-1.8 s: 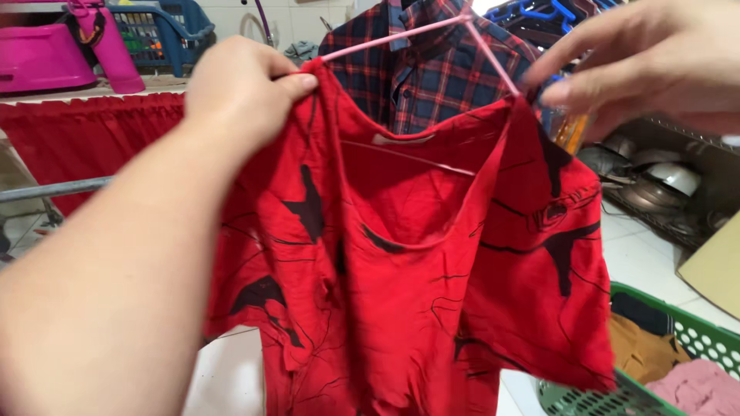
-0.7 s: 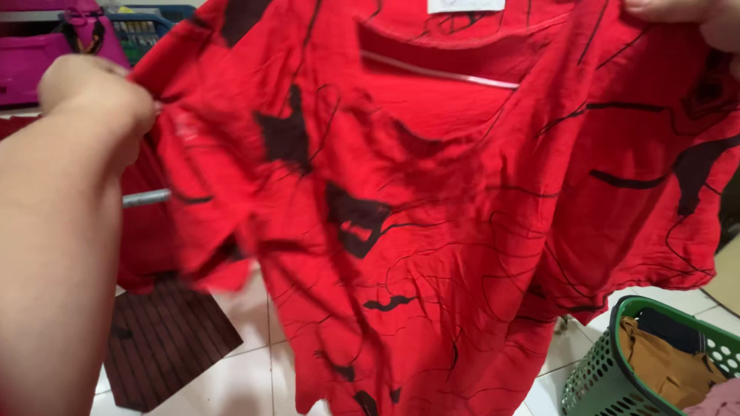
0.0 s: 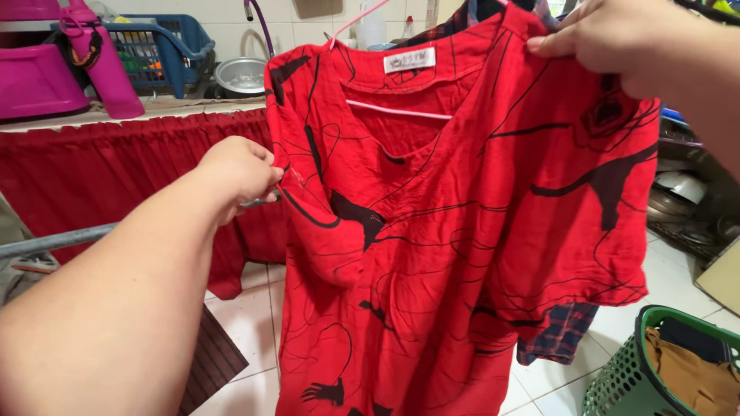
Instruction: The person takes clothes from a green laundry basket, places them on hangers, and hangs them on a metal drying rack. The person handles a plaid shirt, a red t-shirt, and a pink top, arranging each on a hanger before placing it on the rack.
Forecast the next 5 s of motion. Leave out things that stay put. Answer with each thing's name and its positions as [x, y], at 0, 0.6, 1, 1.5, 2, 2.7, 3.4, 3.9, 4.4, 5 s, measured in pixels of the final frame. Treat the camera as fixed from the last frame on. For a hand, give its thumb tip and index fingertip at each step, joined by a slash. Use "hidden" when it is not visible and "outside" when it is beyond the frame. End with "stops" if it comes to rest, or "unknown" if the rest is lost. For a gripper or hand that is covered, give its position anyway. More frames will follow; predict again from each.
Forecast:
red t-shirt with black pattern: [428, 237] [411, 235] [404, 235] [436, 283] stops
thin pink hanger: [405, 58] [395, 69] [391, 80] hidden hidden hidden hidden hidden hidden hidden
left hand: [282, 174]/[271, 183] [296, 183]/[296, 190] [449, 238]/[455, 236] outside outside outside outside outside outside outside
right hand: [536, 45]/[550, 48] [497, 96]/[514, 89] [555, 181]/[566, 170] outside outside outside outside outside outside outside

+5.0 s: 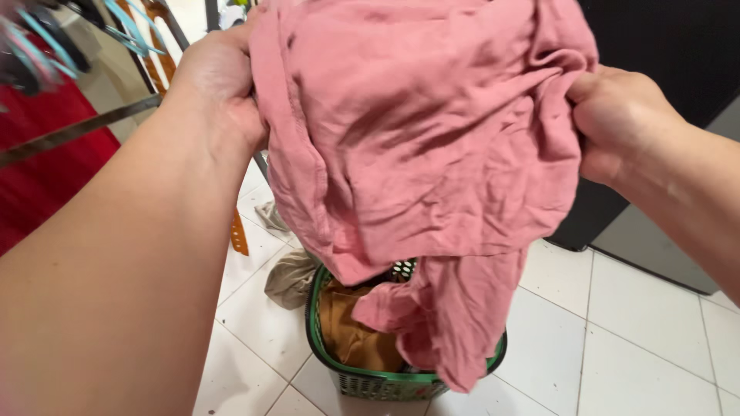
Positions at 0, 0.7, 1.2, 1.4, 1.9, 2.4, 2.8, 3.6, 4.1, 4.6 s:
pink top: [422, 173] [356, 239] [314, 252] [308, 234] [349, 268] [296, 237] [329, 287] [362, 258] [318, 313] [243, 250]
left hand: [279, 14]/outside [291, 22]/[325, 54] outside/[334, 5] outside [335, 230]/[321, 197] [210, 46]/[236, 28] [214, 128]/[234, 125] [314, 210]/[335, 176] [252, 125]/[330, 138] [42, 27]/[166, 56]
right hand: [557, 82]/[547, 67] [441, 34]/[434, 51] [359, 160]/[325, 56] [335, 203]/[323, 195] [359, 68]/[333, 77] [392, 114]/[357, 108] [367, 162]/[313, 107] [377, 24]/[346, 23] [390, 159]/[382, 109] [386, 94]/[364, 110]

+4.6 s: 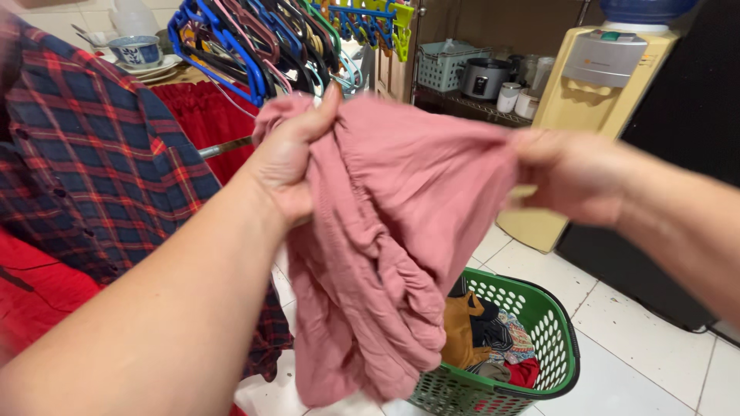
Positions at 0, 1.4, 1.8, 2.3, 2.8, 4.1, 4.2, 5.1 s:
pink top: [382, 231] [398, 238] [404, 261] [403, 281] [369, 252] [432, 261] [427, 266] [381, 265]
left hand: [332, 86]/[375, 103] [334, 87]/[350, 115] [426, 133]/[437, 157] [425, 138]/[449, 150] [336, 88]/[378, 81] [315, 255]/[312, 254] [329, 205]/[330, 210] [370, 55]/[406, 83]
right hand: [501, 139]/[482, 149] [486, 102]/[463, 111] [448, 89]/[430, 108] [422, 117]/[397, 128] [442, 154]/[413, 179] [575, 15]/[567, 28] [570, 33]/[565, 46] [414, 181]/[397, 191]

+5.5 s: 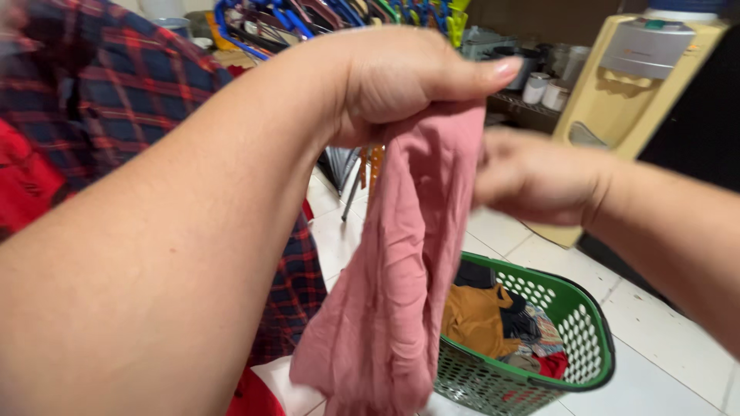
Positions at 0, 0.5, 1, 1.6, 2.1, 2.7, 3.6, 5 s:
pink top: [399, 266] [398, 244] [393, 283] [376, 242] [378, 239] [311, 224] [281, 228] [289, 238]
blue hanger: [294, 33] [294, 33] [294, 33] [294, 33] [294, 33] [267, 10] [237, 4] [298, 28]
left hand: [514, 63]/[482, 132] [385, 35]/[375, 85] [296, 148]/[262, 131] [242, 140]/[255, 91] [312, 86]/[343, 69] [303, 102]/[319, 93] [265, 113]/[267, 113] [262, 124]/[272, 125]
right hand: [455, 206]/[406, 182] [509, 308]/[498, 302] [528, 182]/[533, 175] [544, 126]/[537, 70] [463, 130]/[459, 117] [336, 74]/[350, 46] [283, 57]/[296, 49] [348, 2]/[359, 19]

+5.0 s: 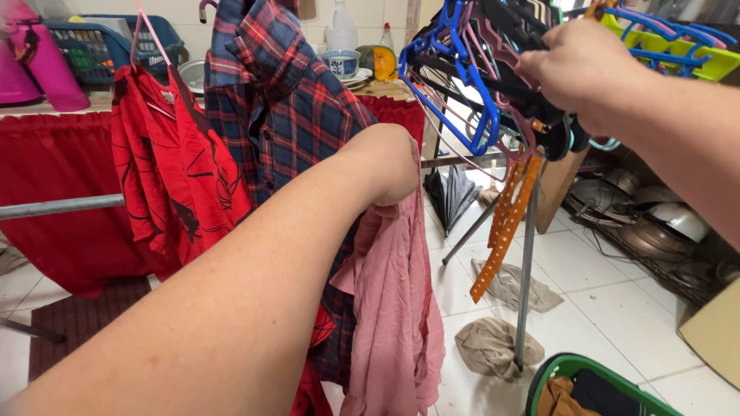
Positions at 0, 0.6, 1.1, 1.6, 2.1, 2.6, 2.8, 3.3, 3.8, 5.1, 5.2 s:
pink top: [391, 300] [397, 318] [402, 339] [445, 378] outside outside outside [446, 380] [479, 403] outside outside
black hanger: [520, 69] [531, 223] [676, 343] outside [706, 399] outside outside [690, 329] [571, 282] [584, 265] [585, 258]
left hand: [394, 177]/[402, 177] [413, 186]/[424, 178] [405, 226]/[425, 198] [457, 270]/[475, 264] [552, 259]/[563, 244] [613, 241]/[615, 221] [642, 262]/[642, 245] [547, 222]/[539, 214] [472, 220]/[488, 198] [493, 193]/[505, 159] [498, 193]/[509, 160]
right hand: [521, 61]/[528, 78] [598, 254]/[589, 271] outside outside outside outside outside/[525, 413] outside outside outside outside

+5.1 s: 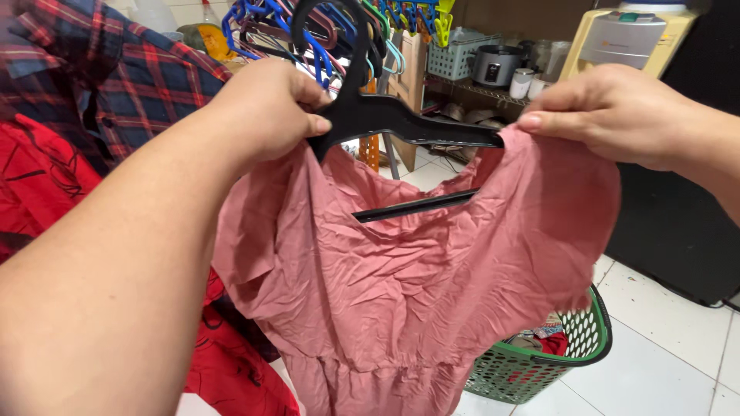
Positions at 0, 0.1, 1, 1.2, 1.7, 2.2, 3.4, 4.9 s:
pink top: [405, 289] [403, 290] [381, 287] [354, 303] [251, 288] [126, 296] [32, 312] hidden
black hanger: [382, 150] [380, 146] [363, 82] [339, 83] [107, 50] outside outside hidden
left hand: [323, 129]/[325, 101] [326, 128]/[327, 100] [79, 180]/[83, 184] outside outside outside outside/[41, 259] [554, 321]/[549, 302]
right hand: [523, 121]/[527, 135] [513, 116]/[519, 131] [509, 99]/[506, 100] [497, 99]/[487, 102] [324, 39]/[330, 57] [123, 15]/[180, 36] [61, 153]/[94, 139] [586, 326]/[585, 315]

